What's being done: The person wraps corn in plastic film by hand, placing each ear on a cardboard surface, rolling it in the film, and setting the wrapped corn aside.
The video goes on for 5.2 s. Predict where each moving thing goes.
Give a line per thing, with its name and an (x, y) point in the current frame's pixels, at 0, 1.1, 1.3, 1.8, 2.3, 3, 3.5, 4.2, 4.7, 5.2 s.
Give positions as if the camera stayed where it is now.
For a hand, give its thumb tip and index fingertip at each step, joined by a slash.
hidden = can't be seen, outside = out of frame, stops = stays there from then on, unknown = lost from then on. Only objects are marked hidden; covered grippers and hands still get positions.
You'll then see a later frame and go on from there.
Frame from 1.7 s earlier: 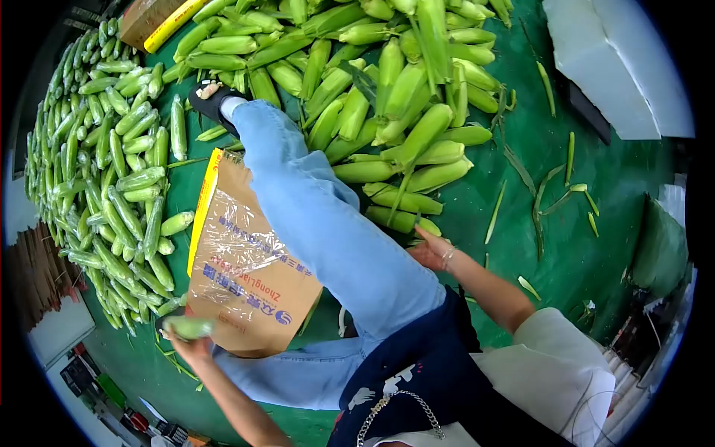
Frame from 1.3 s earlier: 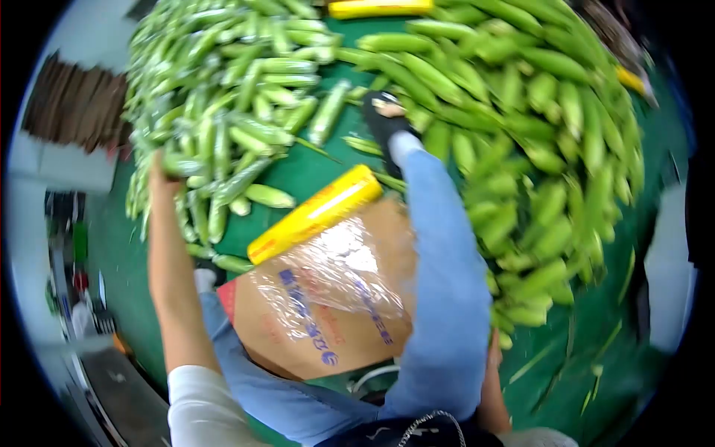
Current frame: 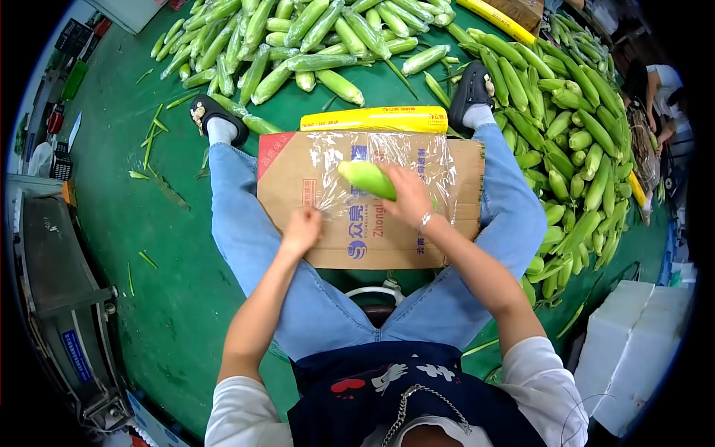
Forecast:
ear of corn: (372, 180) (371, 222) (380, 183) (386, 316) (408, 250) (315, 21) hidden hidden hidden hidden
ear of corn: hidden hidden hidden hidden hidden (536, 273) (369, 152) (382, 169) (381, 195) (383, 269)
left hand: (318, 213)/(317, 222) (356, 235)/(348, 199) (365, 199)/(361, 166) (384, 306)/(376, 320) (466, 270)/(441, 212) (323, 22)/(321, 21) (323, 197)/(314, 199) (369, 189)/(362, 154) (364, 205)/(357, 169) (384, 258)/(385, 273)
right hand: (386, 199)/(381, 167) (400, 221)/(412, 199) (373, 163)/(376, 153) (367, 226)/(365, 193) (430, 244)/(412, 237) (542, 263)/(540, 264) (387, 173)/(371, 137) (441, 193)/(445, 186) (403, 171)/(413, 157) (370, 219)/(372, 189)

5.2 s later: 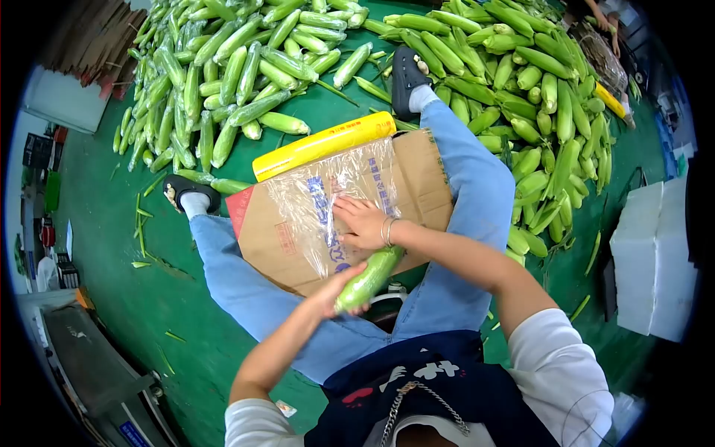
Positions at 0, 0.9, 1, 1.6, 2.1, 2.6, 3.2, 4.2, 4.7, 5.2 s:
ear of corn: (368, 279) (548, 393) (544, 364) (467, 192) (223, 67) hidden hidden hidden hidden hidden
ear of corn: (516, 235) (516, 235) (516, 235) (516, 235) (517, 230) (517, 227) (526, 230) (323, 207) (337, 207) (338, 206)
left hand: (364, 270)/(372, 282) (551, 375)/(539, 396) (539, 366)/(536, 355) (464, 231)/(453, 211) (227, 59)/(223, 60) (289, 246)/(288, 246) (299, 240)/(288, 241) (303, 204)/(303, 201) (325, 232)/(314, 200) (330, 225)/(310, 197)
right hand: (342, 238)/(335, 209) (611, 359)/(596, 374) (589, 333)/(581, 345) (498, 243)/(489, 240) (529, 231)/(521, 232) (524, 220)/(520, 227) (515, 215)/(511, 223) (350, 209)/(330, 192) (418, 179)/(417, 174) (340, 181)/(346, 166)

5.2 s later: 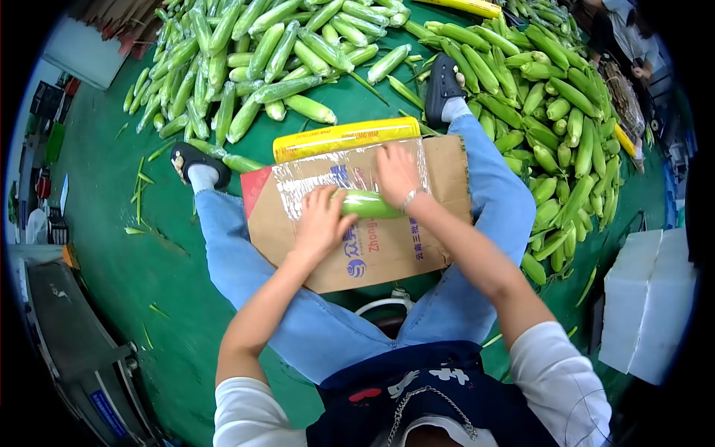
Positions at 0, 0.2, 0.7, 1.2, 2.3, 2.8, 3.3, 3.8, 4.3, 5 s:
ear of corn: (366, 203) (364, 202) (396, 321) (447, 202) hidden hidden hidden hidden hidden hidden
ear of corn: (511, 274) (511, 274) (511, 274) (511, 274) (442, 127) (343, 194) (369, 194) (374, 207) (394, 282) (430, 269)
left hand: (354, 221)/(340, 190) (364, 218)/(352, 190) (381, 309)/(379, 328) (464, 235)/(444, 203) (325, 219)/(296, 213) (324, 185)/(323, 191) (348, 219)/(343, 183) (359, 225)/(352, 190) (379, 273)/(389, 286) (470, 287)/(446, 243)
right hand: (371, 179)/(378, 164) (355, 192)/(350, 182) (384, 247)/(380, 229) (446, 254)/(435, 245) (451, 164)/(461, 123) (361, 208)/(342, 176) (437, 180)/(435, 175) (378, 181)/(383, 168) (364, 228)/(359, 197) (427, 258)/(404, 258)

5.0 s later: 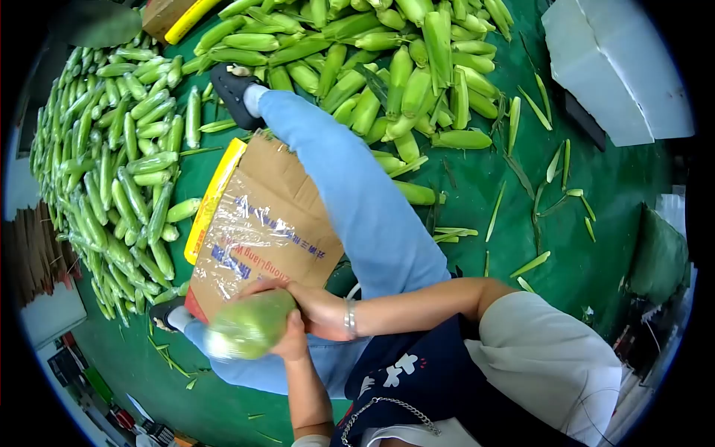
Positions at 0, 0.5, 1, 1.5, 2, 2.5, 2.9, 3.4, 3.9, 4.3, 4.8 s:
ear of corn: (251, 324) (105, 184) hidden hidden hidden hidden hidden hidden hidden hidden hidden
ear of corn: (413, 193) (376, 180) (317, 160) (220, 280) (226, 262) (240, 270) (264, 272) (295, 295) (391, 349) (381, 339) (437, 307)
left hand: (289, 316)/(248, 294) (96, 193)/(103, 190) (231, 297)/(225, 308) (200, 294)/(208, 292) (241, 282)/(211, 266) (243, 281)/(213, 277) (268, 283)/(259, 282) (294, 308)/(287, 298) (372, 349)/(393, 350) (351, 331)/(389, 361) (409, 331)/(387, 305)
right hand: (284, 285)/(275, 295) (416, 203)/(415, 183) (371, 188)/(366, 149) (246, 263)/(217, 260) (261, 211)/(256, 207) (233, 237)/(228, 224) (247, 268)/(243, 262) (274, 292)/(269, 294) (293, 297)/(274, 293) (330, 281)/(294, 291) (436, 217)/(429, 240)

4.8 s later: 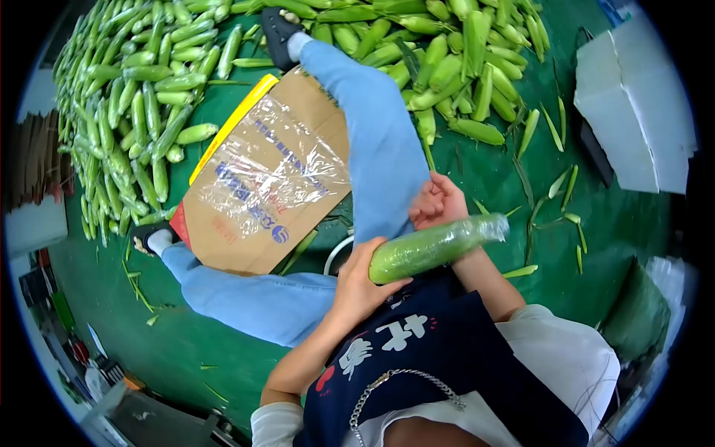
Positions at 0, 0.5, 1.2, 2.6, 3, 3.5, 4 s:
ear of corn: (433, 248) (392, 204) (211, 169) hidden hidden hidden hidden
ear of corn: hidden hidden hidden (240, 204) (257, 201) (283, 213) (248, 180)
left hand: (399, 273)/(383, 238) (378, 248)/(368, 242) (207, 153)/(216, 157) (240, 244)/(245, 252) (245, 210)/(237, 201) (282, 232)/(258, 215) (251, 194)/(229, 177)
right hand: (446, 167)/(435, 185) (426, 159)/(421, 162) (390, 108)/(388, 103) (270, 202)/(239, 189) (277, 198)/(250, 183) (305, 181)/(304, 174) (233, 172)/(235, 170)

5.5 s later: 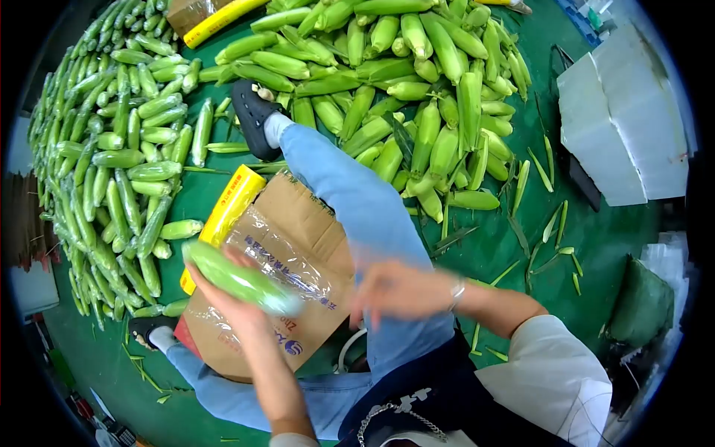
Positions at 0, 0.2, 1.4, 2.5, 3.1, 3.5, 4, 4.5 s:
ear of corn: (240, 278) (136, 198) hidden hidden hidden hidden hidden hidden
ear of corn: hidden (450, 143) (248, 331) (303, 342) (301, 346) (299, 347) (269, 313) (343, 368)
left hand: (185, 266)/(209, 247) (115, 204)/(126, 189) (213, 350)/(220, 347) (303, 356)/(275, 342) (306, 366)/(280, 352) (304, 358)/(277, 344) (272, 326)/(245, 311) (333, 367)/(356, 380)
right hand: (363, 272)/(350, 256) (440, 149)/(465, 146) (283, 319)/(249, 313) (321, 296)/(322, 291) (339, 323)/(329, 311) (311, 329)/(302, 316) (238, 314)/(236, 309) (259, 325)/(244, 312)

